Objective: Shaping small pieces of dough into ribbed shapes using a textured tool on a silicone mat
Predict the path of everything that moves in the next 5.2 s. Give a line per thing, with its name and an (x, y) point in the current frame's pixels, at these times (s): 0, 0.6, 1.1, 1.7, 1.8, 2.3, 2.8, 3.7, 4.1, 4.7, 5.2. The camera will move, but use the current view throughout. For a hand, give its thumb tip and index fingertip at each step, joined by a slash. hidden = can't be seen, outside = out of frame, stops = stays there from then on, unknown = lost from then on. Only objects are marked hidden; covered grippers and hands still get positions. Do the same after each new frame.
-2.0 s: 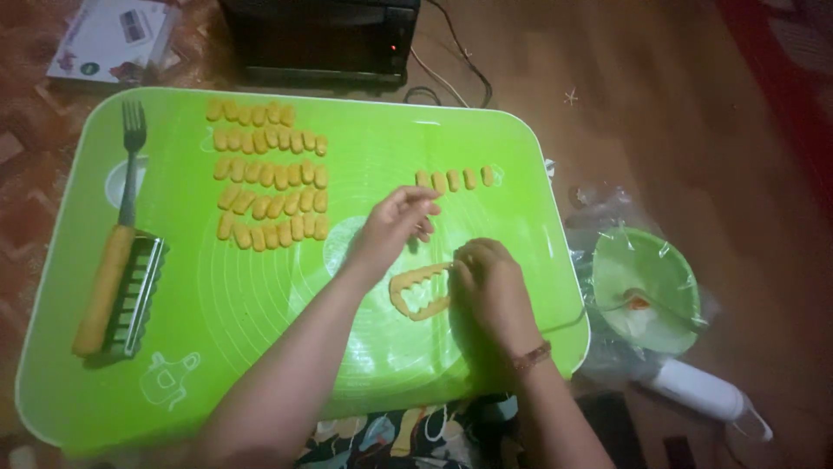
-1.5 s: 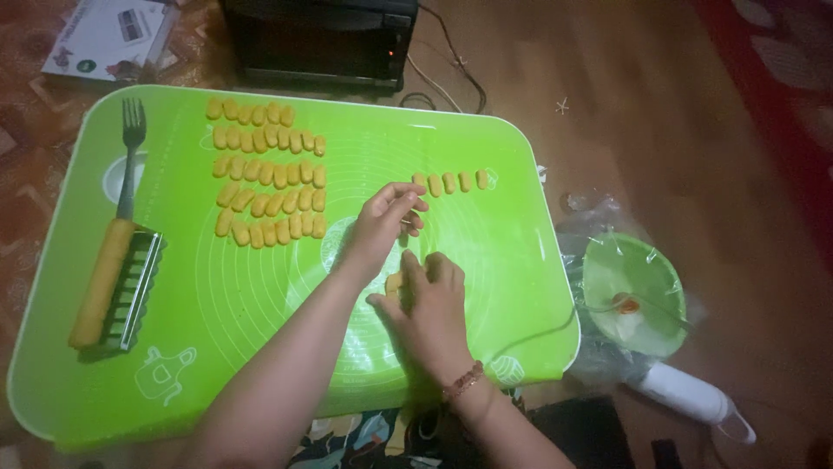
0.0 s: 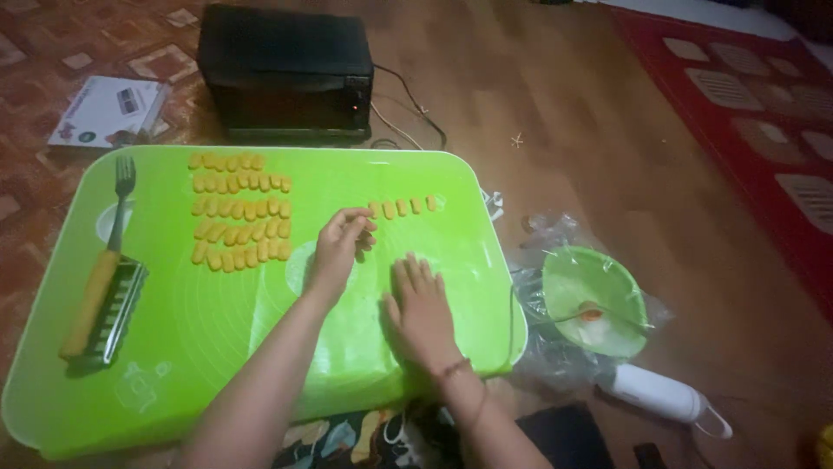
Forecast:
left hand: (362, 218)/(370, 214) (345, 254)/(360, 250) (290, 286)/(304, 279) (297, 323)/(315, 315) (300, 327)/(318, 318) (227, 397)/(252, 379) (187, 444)/(205, 431) (162, 452)/(178, 438) (160, 450)/(173, 434) (119, 442)/(140, 423) (56, 325)/(53, 310)
right hand: (388, 292)/(397, 262) (370, 272)/(383, 243) (425, 234)/(406, 241) (350, 278)/(366, 240) (350, 273)/(369, 237) (382, 293)/(385, 273) (409, 303)/(420, 311) (400, 222)/(403, 222) (381, 258)/(409, 284) (357, 274)/(376, 236) (347, 290)/(366, 233)

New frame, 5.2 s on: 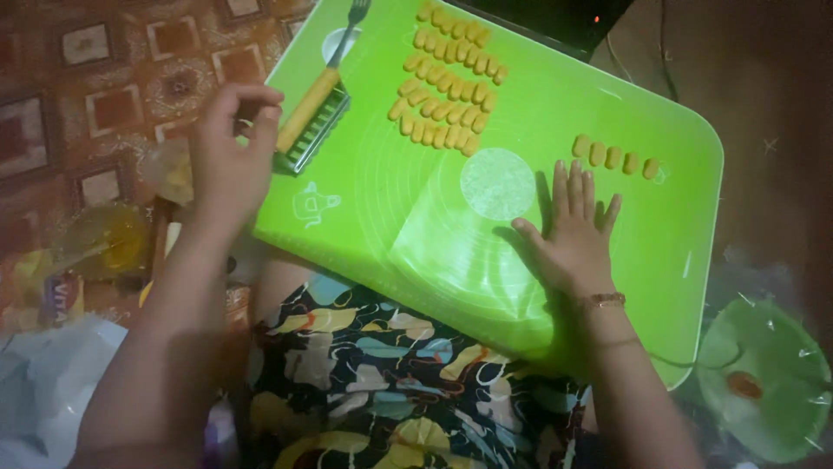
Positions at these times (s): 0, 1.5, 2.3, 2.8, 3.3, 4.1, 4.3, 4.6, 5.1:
metal dough cutter with wooden handle: (311, 117) (574, 260) (577, 260) (525, 188) (496, 186) (467, 198) stops
lump of orange dough: (564, 260) (564, 260) (564, 260) (564, 260) (549, 260) (590, 281) (602, 291) (626, 294) (645, 300)
left hand: (273, 116)/(276, 100) (571, 261)/(581, 250) (572, 256)/(583, 251) (515, 194)/(524, 174) (488, 206)/(496, 194) (557, 249)/(560, 261) (564, 253)/(559, 256) (566, 255)/(560, 253) (548, 250)/(541, 259)
right hand: (509, 217)/(556, 167) (670, 262)/(640, 229) (650, 256)/(642, 219) (622, 293)/(616, 270) (558, 269)/(556, 241) (577, 252)/(563, 243) (588, 253)/(580, 247) (610, 283)/(589, 276) (598, 300)/(588, 293)

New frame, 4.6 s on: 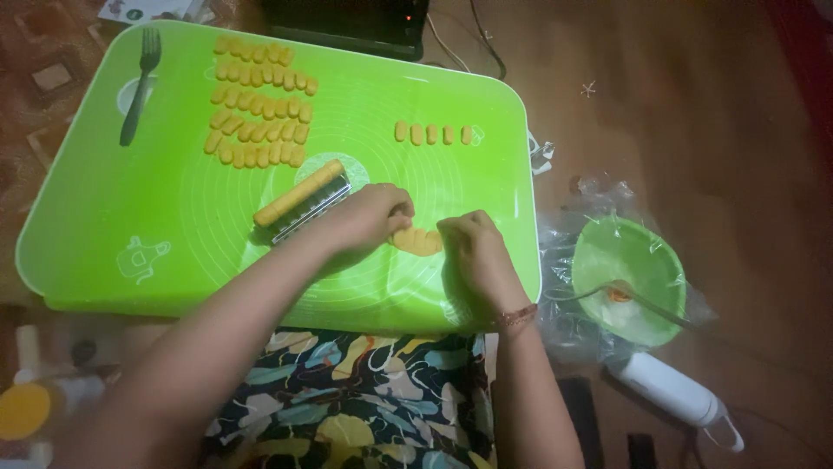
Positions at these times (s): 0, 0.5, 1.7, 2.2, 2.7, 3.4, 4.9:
lump of orange dough: (418, 241) (413, 240) (398, 268) (398, 268) (398, 268) (391, 238) (398, 242)
small oblong dough piece: hidden hidden (409, 237) (455, 191) (464, 158) stops
left hand: (404, 225)/(402, 226) (387, 226)/(388, 236) (421, 261)/(421, 233) (387, 241)/(386, 220) (377, 250)/(387, 237) (364, 246)/(377, 233) (414, 231)/(417, 226)
right hand: (455, 238)/(437, 238) (451, 256)/(443, 253) (423, 268)/(413, 246) (450, 201)/(457, 187) (462, 175)/(479, 171) (435, 244)/(424, 234) (414, 267)/(415, 249)

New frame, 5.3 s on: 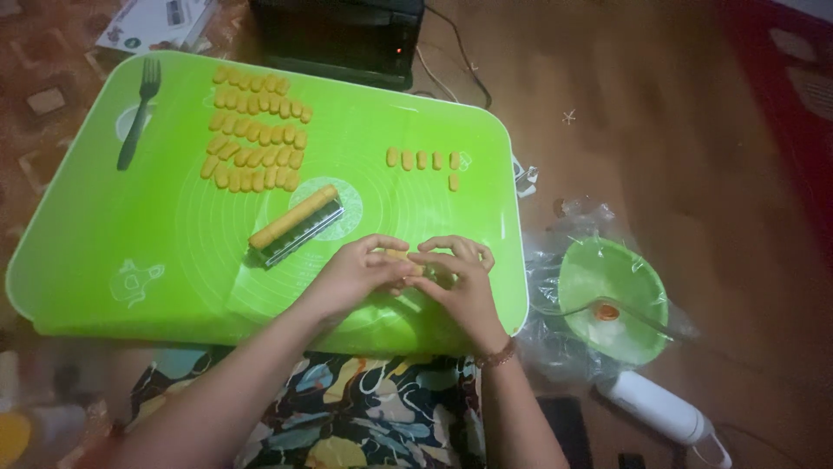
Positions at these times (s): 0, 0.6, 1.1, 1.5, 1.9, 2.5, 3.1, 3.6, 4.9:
small oblong dough piece: (397, 257) (416, 212) (430, 179) stops
small oblong dough piece: hidden hidden hidden hidden (392, 256) (393, 274) hidden hidden (406, 180)
left hand: (413, 269)/(408, 248) (368, 244)/(369, 230) (346, 241)/(351, 226) (352, 246)/(359, 234) (366, 257)/(371, 245) (394, 283)/(389, 261) (414, 288)/(406, 261) (412, 269)/(401, 245) (333, 267)/(343, 257)
right hand: (411, 280)/(413, 258) (433, 179)/(439, 175) (420, 211)/(423, 209) (404, 258)/(396, 249) (402, 249)/(398, 237) (395, 287)/(401, 263) (391, 305)/(394, 281) (394, 288)/(390, 267) (391, 257)/(385, 250)

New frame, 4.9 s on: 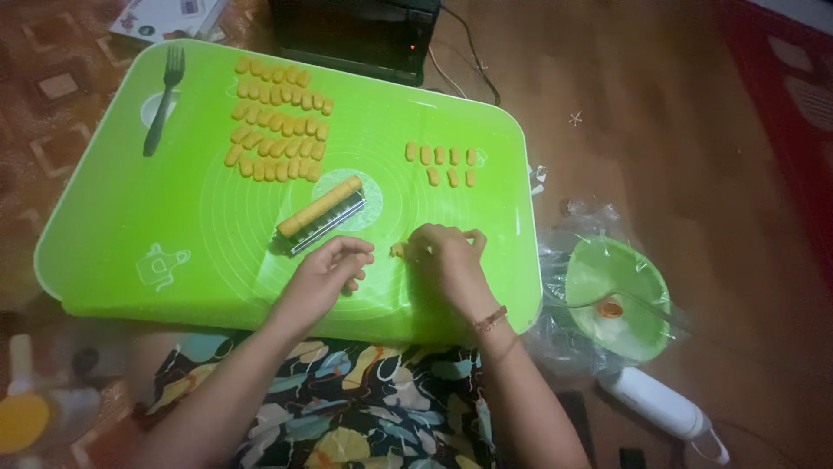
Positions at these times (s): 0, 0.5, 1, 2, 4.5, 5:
small oblong dough piece: hidden hidden (404, 276) (411, 176) stops
left hand: (363, 259)/(371, 250) (411, 271)/(412, 274) (419, 285)/(417, 291) (357, 257)/(369, 258) (436, 267)/(437, 273) (440, 259)/(446, 232)
right hand: (416, 251)/(411, 244) (411, 280)/(415, 259) (398, 298)/(402, 271) (413, 172)/(421, 170) unknown

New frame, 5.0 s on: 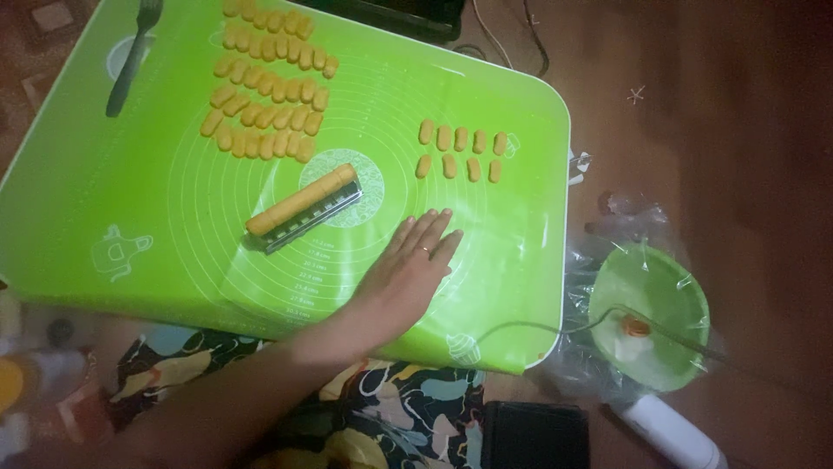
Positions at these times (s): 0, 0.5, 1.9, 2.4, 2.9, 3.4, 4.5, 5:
left hand: (444, 268)/(456, 235) (514, 285)/(518, 223) (413, 203)/(416, 162) (293, 266)/(312, 259) (209, 199)/(218, 183) (225, 197)/(229, 183) stops

